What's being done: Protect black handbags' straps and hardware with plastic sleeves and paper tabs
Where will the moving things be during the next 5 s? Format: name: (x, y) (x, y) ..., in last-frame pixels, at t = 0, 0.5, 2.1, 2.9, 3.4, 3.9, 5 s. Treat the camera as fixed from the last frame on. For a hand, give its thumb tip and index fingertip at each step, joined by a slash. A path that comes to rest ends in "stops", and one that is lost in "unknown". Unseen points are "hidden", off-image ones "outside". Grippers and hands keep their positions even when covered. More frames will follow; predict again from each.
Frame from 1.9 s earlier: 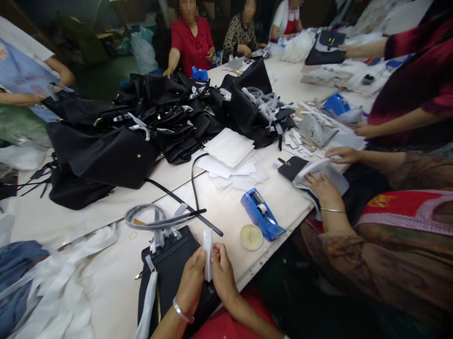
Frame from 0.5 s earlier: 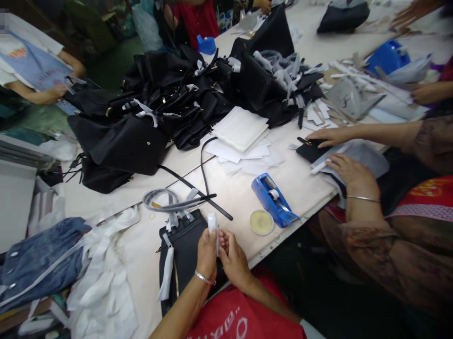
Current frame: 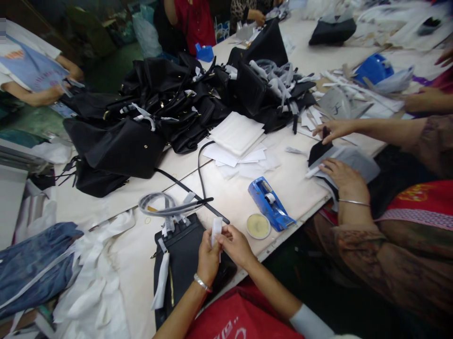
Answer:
white paper wrap: (216, 231) (218, 240) (219, 243) (220, 240) (220, 238) hidden (215, 240)
left hand: (222, 237)/(219, 232) (221, 243)/(223, 234) (218, 245)/(227, 236) unknown
right hand: (220, 236)/(220, 233) (220, 233)/(222, 236) (221, 240)/(223, 234) (349, 186)/(334, 191) (221, 244)/(220, 237) (295, 214)/(295, 215) (303, 234)/(301, 237)

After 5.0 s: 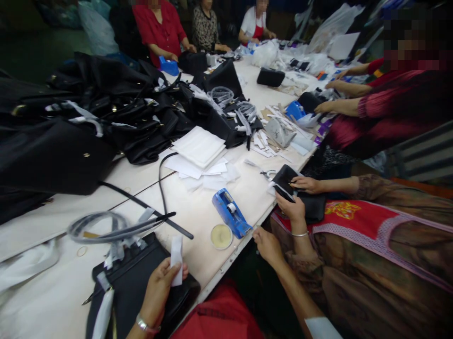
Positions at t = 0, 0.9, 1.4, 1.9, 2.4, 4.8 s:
black handbag with plastic-sleeved straps: (138, 287) (138, 287) (138, 287) (138, 287) (29, 261) hidden
white paper wrap: (176, 259) (175, 258) (174, 257) (165, 259) (158, 258) hidden
left hand: (184, 265)/(185, 264) (180, 263)/(182, 260) (173, 253)/(181, 260) (164, 253)/(171, 257) (154, 253)/(168, 254) unknown
right hand: (257, 238)/(256, 241) (181, 260)/(177, 257) (181, 254)/(182, 237) (169, 255)/(175, 256) (151, 224)/(145, 216) unknown

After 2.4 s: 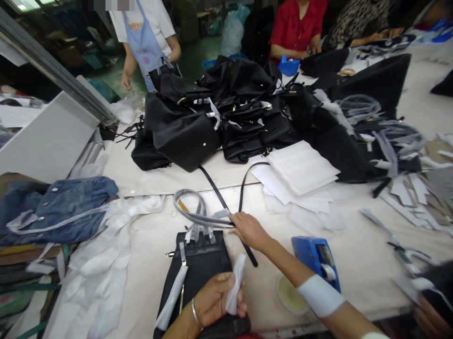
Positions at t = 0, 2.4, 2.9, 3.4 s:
black handbag with plastic-sleeved straps: (198, 282) hidden (363, 146) (363, 146)

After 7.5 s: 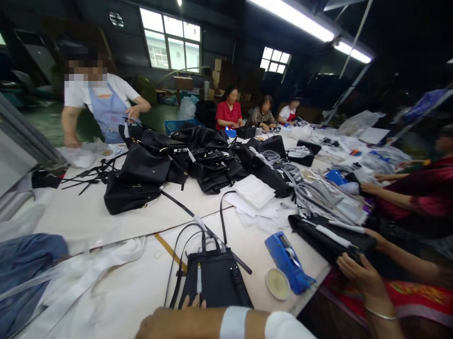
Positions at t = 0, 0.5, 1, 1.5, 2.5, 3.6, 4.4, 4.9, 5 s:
white paper wrap: hidden hidden (255, 220) (258, 226) (193, 286) (183, 286) (186, 278) stops

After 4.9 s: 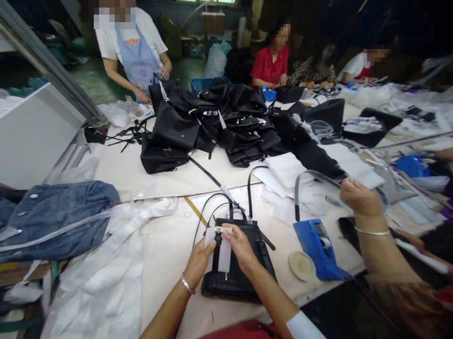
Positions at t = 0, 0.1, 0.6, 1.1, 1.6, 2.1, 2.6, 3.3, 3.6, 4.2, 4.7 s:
white paper wrap: (220, 245) (220, 245) (219, 245) (221, 246) (223, 242) (223, 244) (228, 238) (231, 240) (234, 240) (235, 255) (239, 257)
left hand: (217, 242)/(219, 233) (216, 240)/(219, 233) (218, 239)/(220, 232) (221, 239)/(223, 231) (225, 240)/(228, 230) (230, 243)/(233, 244) (233, 243)/(233, 239) (231, 245)/(230, 236) (233, 251)/(239, 245) (242, 248)/(237, 243) (249, 251)/(241, 246)
right hand: (225, 231)/(223, 228) (227, 233)/(223, 229) (228, 233)/(224, 230) (236, 234)/(228, 231) (226, 236)/(222, 233) (231, 237)/(226, 234) (233, 235)/(231, 237) (236, 236)/(235, 242) (238, 237)/(238, 245) (243, 245)/(239, 243) (361, 268)/(359, 270)

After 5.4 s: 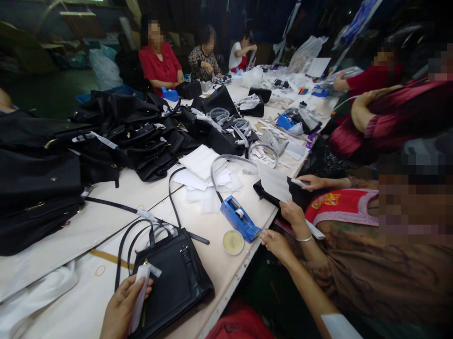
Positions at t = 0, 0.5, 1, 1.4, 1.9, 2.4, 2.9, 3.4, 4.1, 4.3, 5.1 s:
white paper wrap: (141, 292) (127, 296) (115, 300) (111, 302) (116, 303) (114, 302) (110, 303) (118, 297) (124, 295) (118, 301) (113, 303)
left hand: (145, 280)/(145, 277) (131, 282)/(136, 281) (116, 291)/(125, 287) (106, 285)/(114, 288) (108, 295)/(125, 293) (97, 311)/(119, 296) (121, 300)/(124, 292) (129, 296)/(131, 289) (134, 295)/(134, 293) (129, 298)/(132, 299) (119, 308)/(125, 298)
right hand: (260, 234)/(260, 241) (219, 251)/(217, 246) (129, 280)/(123, 273) (130, 273)/(134, 269) (118, 275)/(123, 276) (123, 301)/(124, 291) outside/(113, 302) (254, 224)/(253, 228) (261, 234)/(260, 238) (265, 244)/(261, 244) (119, 306)/(114, 313)

